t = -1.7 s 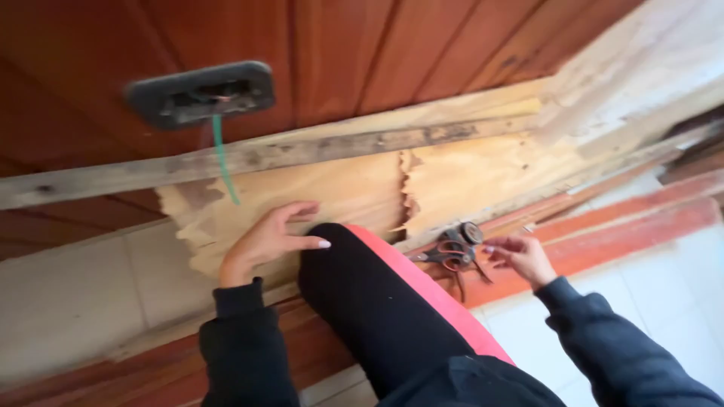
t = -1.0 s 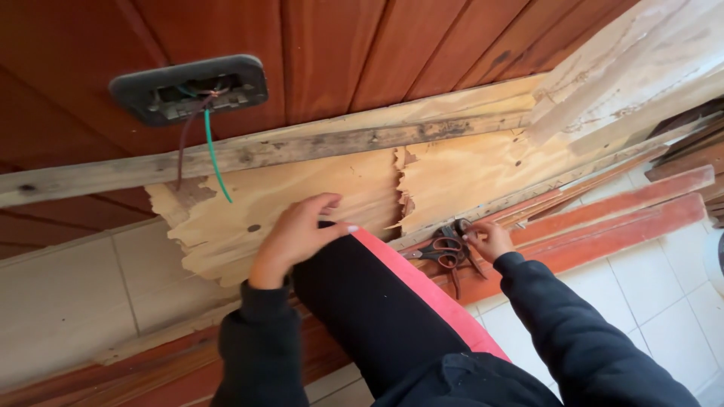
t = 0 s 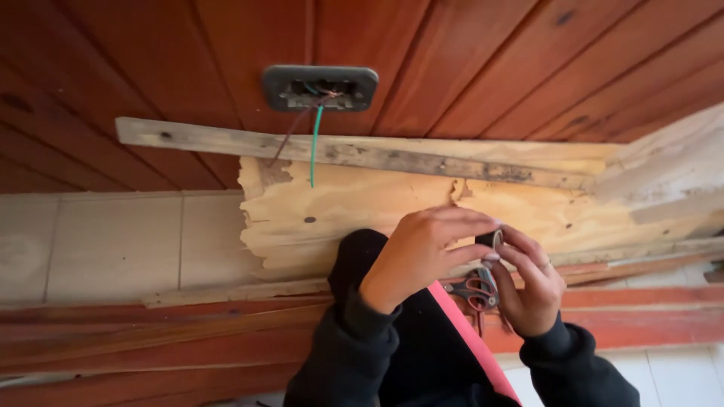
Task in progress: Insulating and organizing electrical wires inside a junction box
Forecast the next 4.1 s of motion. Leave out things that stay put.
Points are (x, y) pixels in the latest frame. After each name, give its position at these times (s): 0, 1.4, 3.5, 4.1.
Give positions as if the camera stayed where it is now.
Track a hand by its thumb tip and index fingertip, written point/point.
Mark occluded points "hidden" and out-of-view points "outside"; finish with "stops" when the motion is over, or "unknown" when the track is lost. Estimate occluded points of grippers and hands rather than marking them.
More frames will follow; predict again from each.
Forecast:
roll of black electrical tape: (490, 240) (455, 231) (460, 250) (488, 245)
left hand: (488, 254)/(492, 227) (436, 222)/(421, 222) (263, 333)/(264, 352) (389, 199)/(379, 219)
right hand: (487, 261)/(497, 247) (468, 256)/(462, 242) (462, 252)/(463, 245) (507, 259)/(496, 255)

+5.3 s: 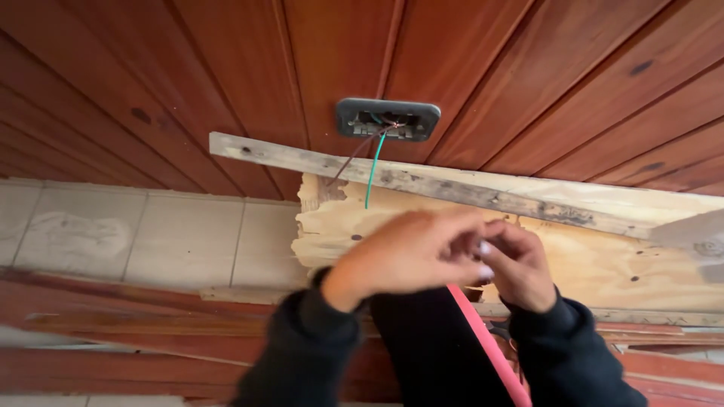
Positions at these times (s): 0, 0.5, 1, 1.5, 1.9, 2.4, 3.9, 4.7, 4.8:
strip of black electrical tape: (472, 246) (461, 193) (441, 176) (420, 159) (413, 154) (414, 152) (433, 164) (441, 171) (440, 174)
green wire: (372, 170) hidden hidden hidden hidden hidden (399, 163) stops
brown wire: (352, 157) (359, 179) (366, 198) (372, 216) (358, 212) hidden (372, 197) (382, 205) (385, 206)
left hand: (477, 274)/(472, 252) (392, 136)/(392, 118) (399, 133)/(399, 119) (407, 143)/(407, 129) (404, 149)/(405, 123) (401, 146)/(407, 126) (408, 123)/(415, 116) (421, 119)/(419, 119) (420, 115)/(418, 119)
right hand: (477, 247)/(470, 238) (465, 200)/(462, 190) (442, 154)/(444, 194) (426, 119)/(411, 138) (418, 119)/(417, 142) (416, 124)/(418, 143) (439, 159)/(442, 145) (445, 161)/(446, 151) (442, 162)/(444, 152)

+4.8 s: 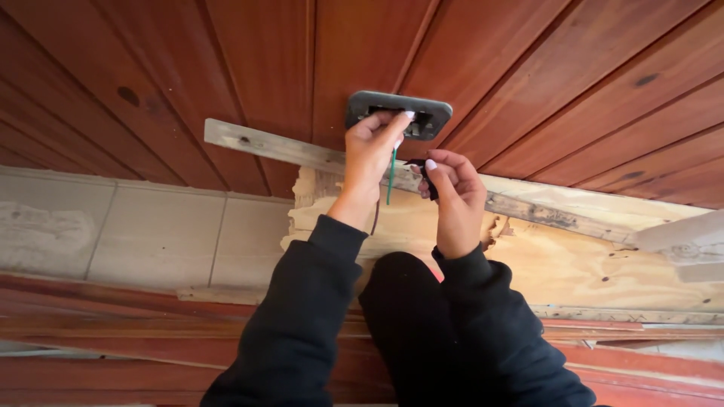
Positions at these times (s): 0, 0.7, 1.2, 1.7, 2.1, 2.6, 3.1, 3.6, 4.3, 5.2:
strip of black electrical tape: (428, 175) (426, 149) (414, 154) (421, 141) (412, 131) stops
green wire: (393, 168) (380, 164) (379, 169) (375, 175) (365, 185) (366, 184) (378, 172) (385, 138) (377, 180) (380, 182)
brown wire: (377, 207) (378, 152) (371, 189) (363, 200) (359, 199) (352, 200) (356, 196) (364, 200) (369, 197) (350, 207)
left hand: (409, 115)/(407, 119) (393, 120)/(400, 113) (413, 147)/(399, 116) (401, 140)/(398, 116) (397, 146)/(398, 119) (392, 149)/(397, 122) (393, 147)/(400, 121) (399, 152)/(398, 121) (401, 154)/(400, 117) (404, 141)/(402, 126)
right hand: (431, 163)/(432, 153) (435, 142)/(435, 131) (422, 154)/(433, 143) (426, 147)/(426, 144) (417, 125)/(415, 134) (410, 119)/(402, 147) (423, 141)/(421, 127) (415, 132)/(404, 129) (416, 121)/(395, 125) (428, 141)/(413, 129)

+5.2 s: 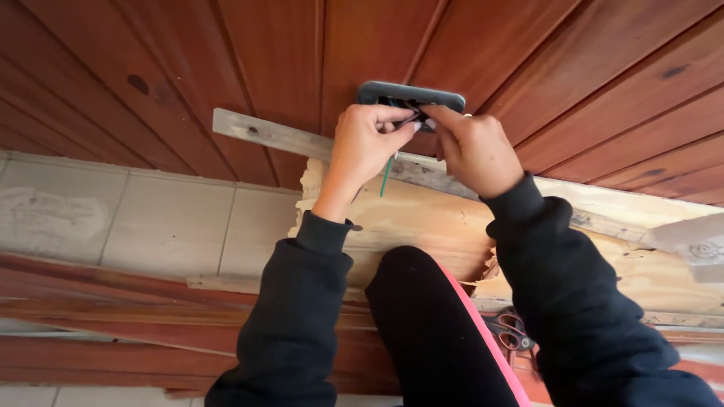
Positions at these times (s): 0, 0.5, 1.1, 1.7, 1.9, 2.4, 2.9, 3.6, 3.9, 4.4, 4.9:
strip of black electrical tape: (417, 115) (417, 112) (416, 108) (417, 109) (422, 110) (409, 102) (406, 103) (407, 106) (410, 108) hidden hidden
green wire: (387, 171) (388, 172) (392, 173) (388, 165) (387, 162) (384, 155) (384, 153) (384, 158) hidden hidden hidden
brown wire: (356, 196) (370, 185) (387, 171) (390, 170) (395, 167) (398, 123) (396, 122) (390, 140) (339, 186) (364, 195) hidden
left hand: (412, 128)/(411, 113) (413, 123)/(412, 115) (399, 103)/(414, 111) (411, 122)/(409, 114) (413, 121)/(413, 117) (383, 105)/(393, 108) (379, 102)/(387, 99) (394, 103)/(389, 107) (407, 104)/(400, 105) (437, 111)/(434, 112) (422, 113)/(411, 111)
right hand: (437, 128)/(422, 116) (439, 118)/(427, 111) (435, 117)/(434, 107) (427, 118)/(431, 110) (423, 120)/(432, 110) (432, 117)/(425, 109) (426, 108)/(419, 117) (428, 114)/(416, 112) (417, 114)/(415, 115) (418, 129)/(424, 140) (430, 115)/(428, 113)

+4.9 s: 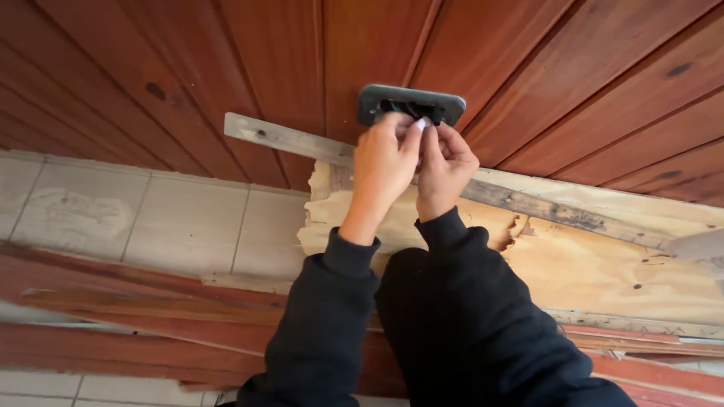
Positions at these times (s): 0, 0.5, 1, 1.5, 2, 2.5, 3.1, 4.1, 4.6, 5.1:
green wire: hidden hidden hidden hidden hidden (372, 193) hidden (378, 186) (389, 175) (389, 180)
brown wire: hidden hidden hidden hidden hidden hidden (402, 134) (363, 200) (368, 194) hidden
left hand: (423, 127)/(413, 124) (416, 127)/(415, 123) (416, 123)/(411, 124) (412, 117)/(408, 119) (409, 123)/(408, 126) (407, 129)/(404, 131) (410, 136)/(408, 116) (415, 132)/(414, 126) (420, 128)/(419, 122) (419, 119)/(416, 120)
right hand: (433, 127)/(431, 126) (427, 123)/(425, 127) (433, 128)/(430, 131) (412, 143)/(413, 128) (410, 133)/(413, 118) (417, 129)/(413, 119) (429, 129)/(424, 119) (438, 134)/(437, 122) (432, 128)/(429, 117) (441, 126)/(427, 119)

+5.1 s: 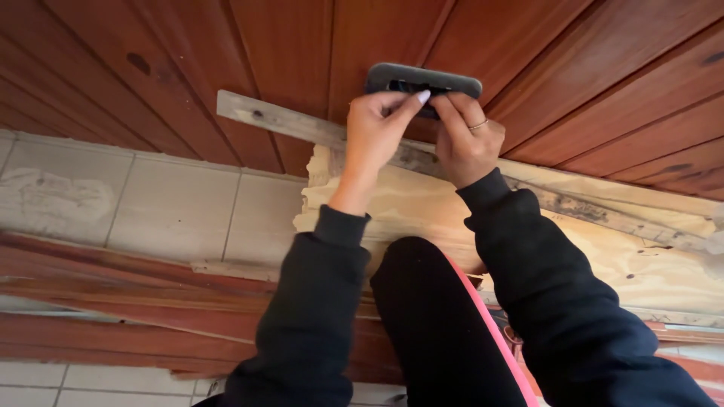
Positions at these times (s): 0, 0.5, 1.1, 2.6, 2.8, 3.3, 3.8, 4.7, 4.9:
brown wire: hidden hidden hidden (361, 190) (410, 108) (414, 109) (413, 108) (422, 100) (427, 96)
left hand: (422, 100)/(419, 101) (420, 104)/(423, 105) (416, 107)/(418, 104) (412, 119)/(412, 100) (410, 119)/(412, 99) (414, 117)/(414, 91) (415, 122)/(415, 102) (413, 108)/(413, 104) (418, 106)/(417, 104)
right hand: (446, 108)/(432, 99) (447, 106)/(431, 92) (438, 110)/(446, 107) (431, 110)/(426, 98) (430, 131)/(427, 99) (429, 124)/(430, 99) (432, 128)/(428, 98) (434, 104)/(435, 92) (436, 99)/(439, 86)

